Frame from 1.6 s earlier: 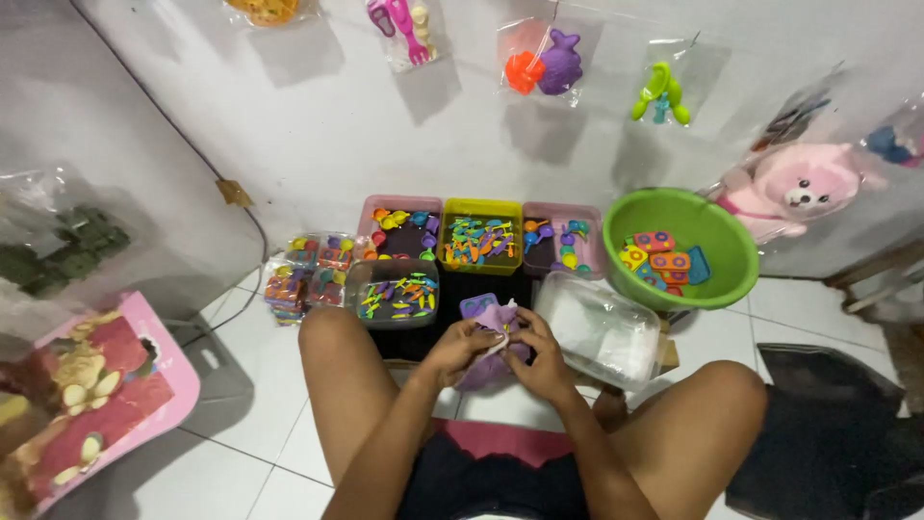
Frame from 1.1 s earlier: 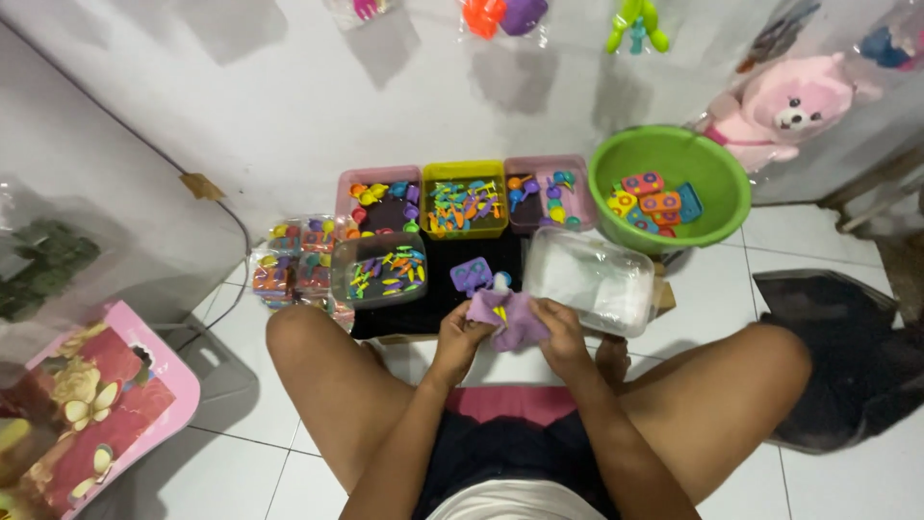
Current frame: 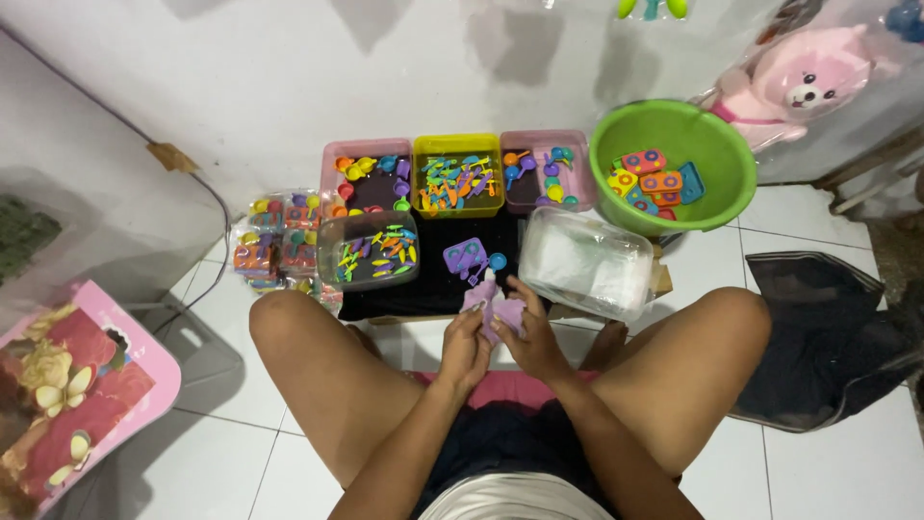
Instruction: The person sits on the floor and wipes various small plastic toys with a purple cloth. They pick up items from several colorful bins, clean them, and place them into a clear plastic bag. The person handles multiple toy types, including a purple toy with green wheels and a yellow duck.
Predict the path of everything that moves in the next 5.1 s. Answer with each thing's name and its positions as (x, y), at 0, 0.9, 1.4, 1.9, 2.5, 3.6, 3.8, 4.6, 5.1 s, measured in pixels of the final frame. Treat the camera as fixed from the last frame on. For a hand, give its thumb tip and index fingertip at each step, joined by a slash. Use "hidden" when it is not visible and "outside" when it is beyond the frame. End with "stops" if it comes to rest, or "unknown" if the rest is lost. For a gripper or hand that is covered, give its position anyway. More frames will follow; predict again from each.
left hand: (482, 306)/(480, 311) (498, 313)/(495, 307) (502, 311)/(497, 297) (495, 307)/(493, 292) (489, 308)/(492, 307) (496, 302)/(500, 303) (497, 296)/(507, 298) (496, 312)/(491, 295) (493, 315)/(493, 302)
right hand: (489, 325)/(496, 310) (488, 331)/(502, 295) (505, 330)/(505, 320) (496, 323)/(498, 316) (500, 332)/(495, 321) (503, 317)/(517, 323) (510, 321)/(508, 312) (539, 291)/(527, 297) (512, 307)/(509, 298)

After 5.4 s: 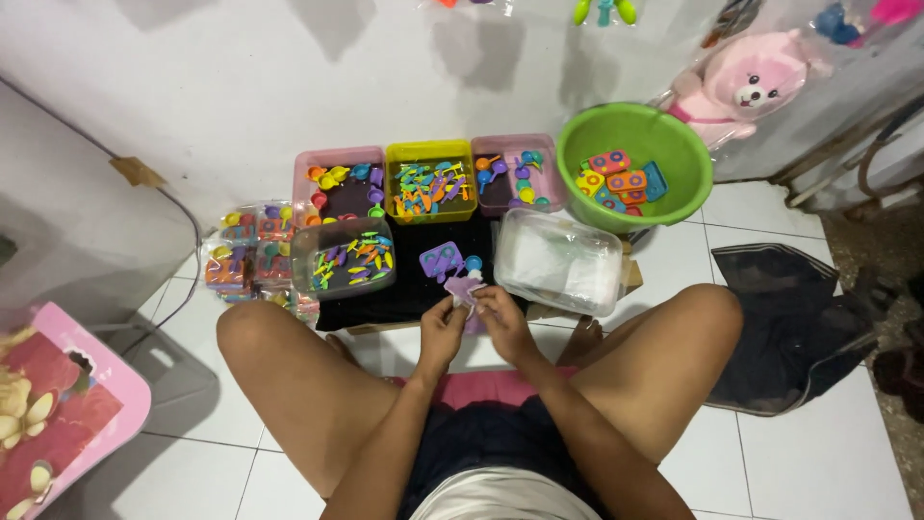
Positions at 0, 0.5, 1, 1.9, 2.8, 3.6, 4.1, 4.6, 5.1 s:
purple cloth: (463, 295) (468, 297) (466, 297) (479, 313) (478, 302) stops
white tissue: (474, 276) (472, 282) (473, 318) (464, 289) (464, 287) (452, 286) stops
left hand: (466, 312)/(467, 299) (462, 301)/(457, 304) (466, 304)/(465, 299) (471, 298)/(474, 307) (464, 301)/(462, 311) (458, 298)/(454, 305) stops
right hand: (476, 307)/(472, 295) (480, 312)/(485, 306) (473, 308)/(473, 310) (472, 310)/(472, 304) (470, 314)/(474, 313) (463, 318)/(472, 314) (464, 324)/(474, 321) (467, 325)/(474, 319) (468, 324)/(465, 316)

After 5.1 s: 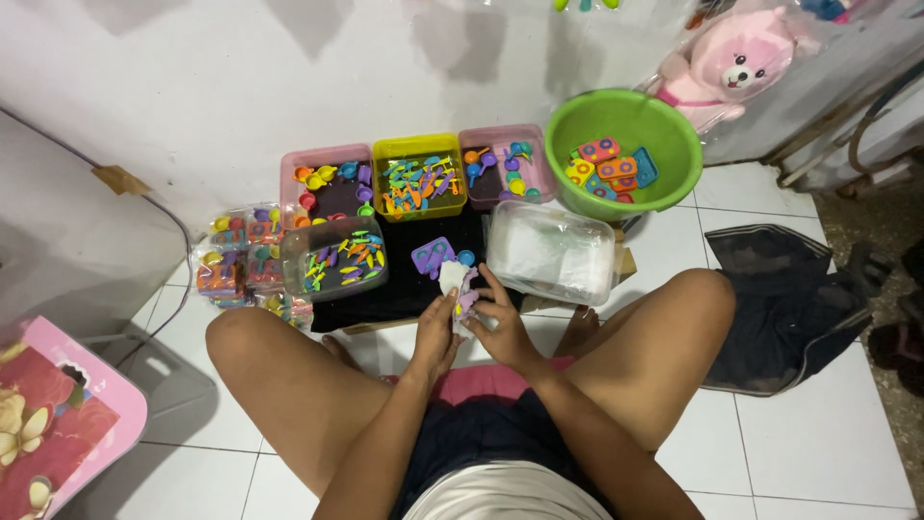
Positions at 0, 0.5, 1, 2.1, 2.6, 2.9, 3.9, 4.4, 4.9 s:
purple cloth: (468, 296) (469, 293) (461, 285) (475, 301) (463, 283) (453, 297) (470, 319) (465, 326) (470, 304)
white tissue: (452, 279) (454, 279) (427, 283) (448, 283) (447, 291) (420, 294) (454, 292) stops
small yellow toy: (459, 309) (456, 304) (454, 298) (470, 302) (473, 299) (481, 306) (472, 299) stops
left hand: (453, 292)/(457, 303) (456, 293)/(458, 300) (439, 291)/(440, 297) (456, 298)/(462, 297) (429, 288)/(457, 292) (436, 297)/(436, 298) (455, 298)/(456, 305) (455, 292)/(454, 304) (462, 297)/(456, 305)
right hand: (464, 320)/(461, 312) (458, 319)/(469, 321) (497, 285)/(496, 281) (478, 304)/(479, 305) (470, 313)/(474, 312) (481, 316)/(483, 304) (469, 314)/(470, 311) (465, 321)/(469, 313) (465, 322)/(473, 310)

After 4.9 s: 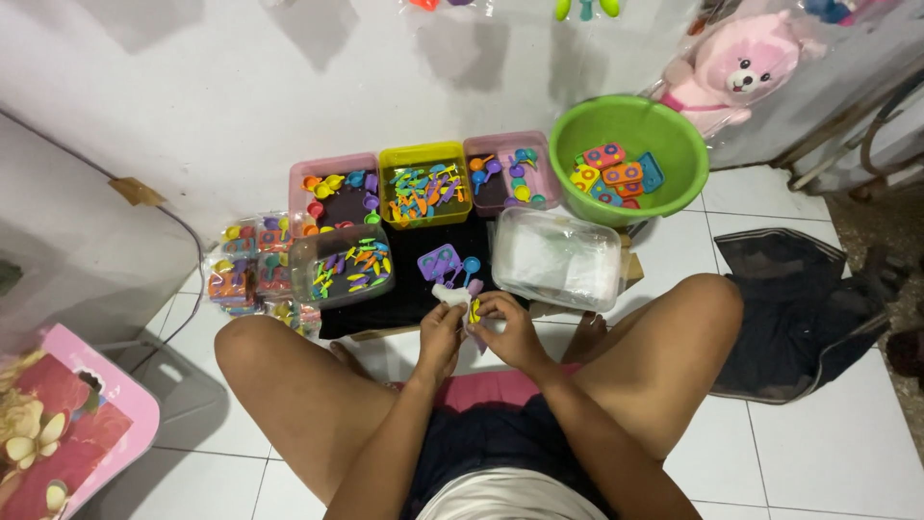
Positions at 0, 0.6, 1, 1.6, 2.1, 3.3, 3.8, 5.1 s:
purple cloth: (475, 311) (475, 315) (480, 306) (480, 327) (483, 336) (270, 210) (241, 188) (244, 172)
small yellow toy: (475, 311) (478, 309) (477, 319) (480, 310) (480, 313) (450, 242) stops
left hand: (467, 303)/(461, 311) (460, 303)/(458, 322) (465, 301)/(469, 310) (450, 301)/(458, 309) (466, 301)/(470, 305) (236, 198)/(252, 193) (209, 184)/(223, 185) (206, 171)/(226, 167)
right hand: (469, 328)/(478, 317) (478, 327)/(480, 312) (470, 335)/(474, 311) (477, 327)/(478, 304) (477, 330)/(477, 309) (443, 250)/(451, 231) (440, 198)/(425, 199) (358, 264)/(354, 261)

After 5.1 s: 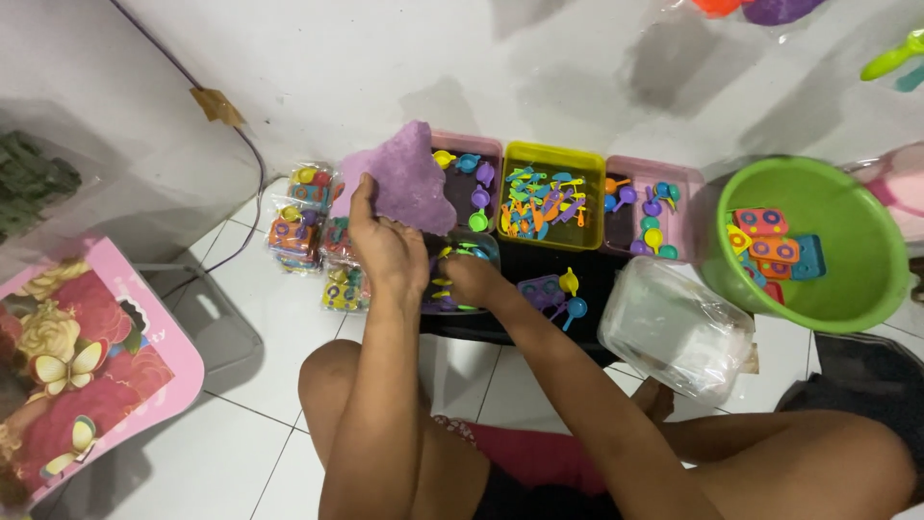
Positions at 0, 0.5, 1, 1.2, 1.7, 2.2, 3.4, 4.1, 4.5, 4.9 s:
purple cloth: (400, 182) (399, 184) (425, 196) (458, 213) (554, 318) (600, 429) (592, 414) (585, 406) stops
small purple toy utensil: hidden (450, 281) (499, 246) (515, 240) hidden hidden hidden hidden hidden hidden
left hand: (359, 172)/(378, 168) (372, 172)/(388, 171) (403, 176)/(412, 190) (459, 198)/(458, 214) (573, 312)/(565, 322) (586, 408)/(606, 428) (576, 394)/(580, 394) (566, 394)/(567, 394) (570, 399)/(571, 398) (560, 393)/(560, 391)
right hand: (453, 285)/(448, 278) (455, 268)/(453, 266) (511, 240)/(504, 228) (526, 229)/(524, 218) (568, 335)/(562, 323) (609, 451)/(604, 433) (632, 425)/(618, 424) (613, 422)/(599, 418) (619, 432)/(605, 427) (618, 439)/(604, 438)

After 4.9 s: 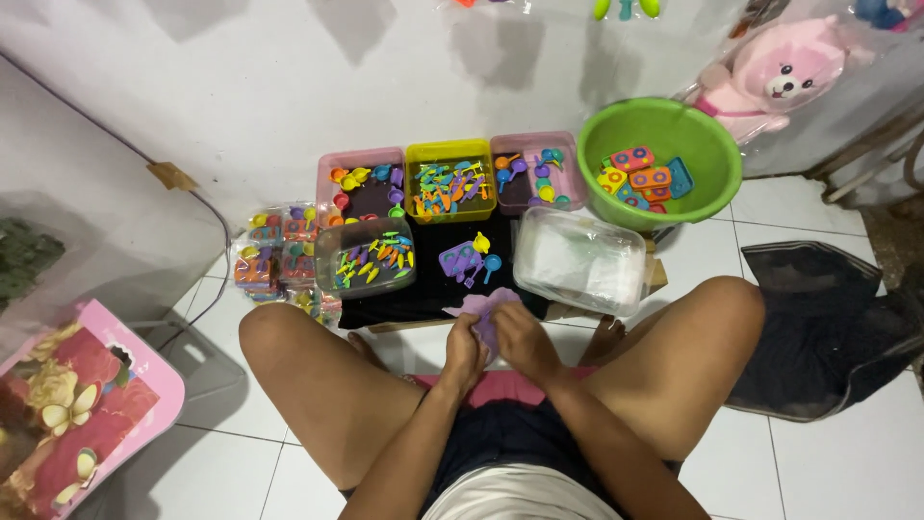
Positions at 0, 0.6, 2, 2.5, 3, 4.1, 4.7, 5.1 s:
purple cloth: (485, 316) (490, 327) (494, 329) (492, 328) (489, 327) (423, 290) (291, 187) (273, 175)
small purple toy utensil: hidden hidden hidden hidden hidden (521, 303) (427, 261) (434, 250)
left hand: (476, 317)/(482, 320) (480, 317)/(488, 319) (471, 313)/(485, 314) (473, 314)/(484, 313) (474, 312)/(486, 313) (383, 287)/(404, 273) (245, 192)/(259, 179) (231, 177)/(244, 168)
right hand: (500, 322)/(491, 325) (505, 319)/(496, 321) (510, 318)/(500, 320) (508, 316)/(498, 316) (497, 323)/(485, 324) (520, 300)/(526, 295) (413, 253)/(415, 247) (375, 268)/(369, 266)

